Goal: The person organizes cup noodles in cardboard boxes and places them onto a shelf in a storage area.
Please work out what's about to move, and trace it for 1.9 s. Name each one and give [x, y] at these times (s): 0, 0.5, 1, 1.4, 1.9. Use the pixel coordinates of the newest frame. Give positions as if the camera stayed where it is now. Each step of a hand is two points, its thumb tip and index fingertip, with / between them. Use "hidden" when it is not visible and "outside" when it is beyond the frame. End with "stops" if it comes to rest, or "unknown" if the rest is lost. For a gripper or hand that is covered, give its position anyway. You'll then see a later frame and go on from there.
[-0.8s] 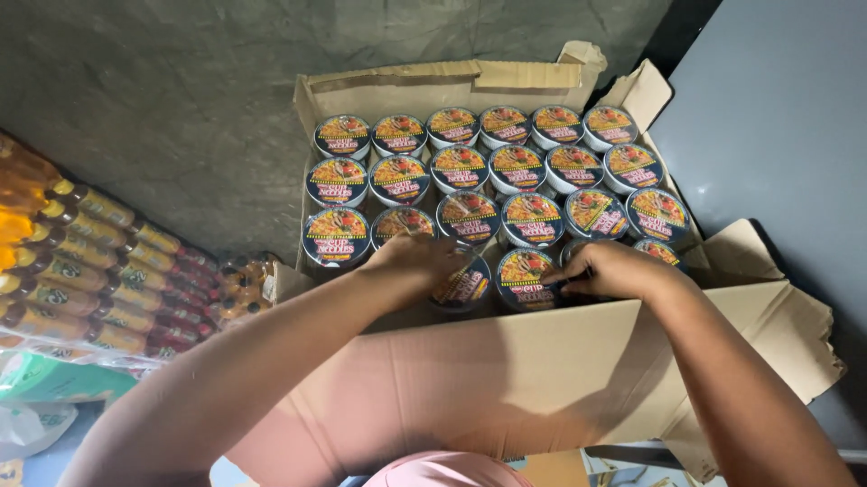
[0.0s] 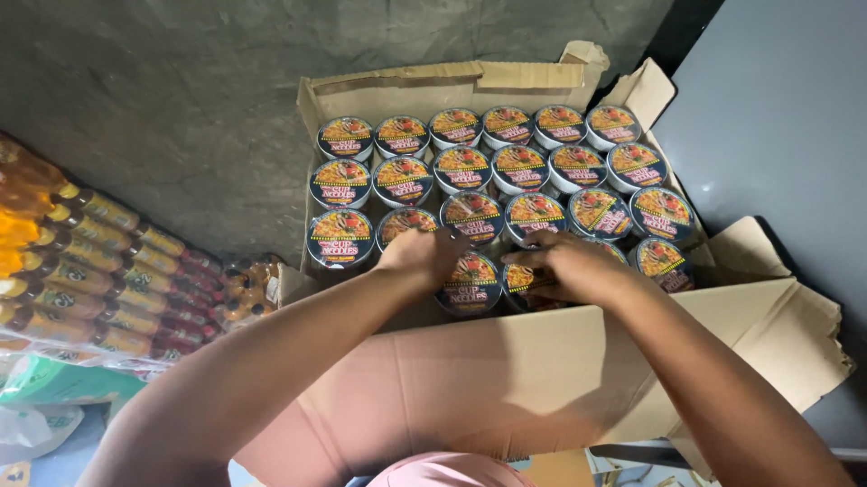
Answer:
cup noodles with black lid: [531, 281] [530, 283] [535, 277] [538, 275] [555, 280]
left hand: [451, 258]/[462, 247] [464, 313]/[448, 284] [463, 302]/[459, 276] [492, 313]/[508, 266] [539, 278]/[544, 275]
right hand: [530, 298]/[501, 260] [543, 302]/[501, 256] [527, 295]/[510, 259] [597, 267]/[598, 224] [655, 285]/[647, 255]

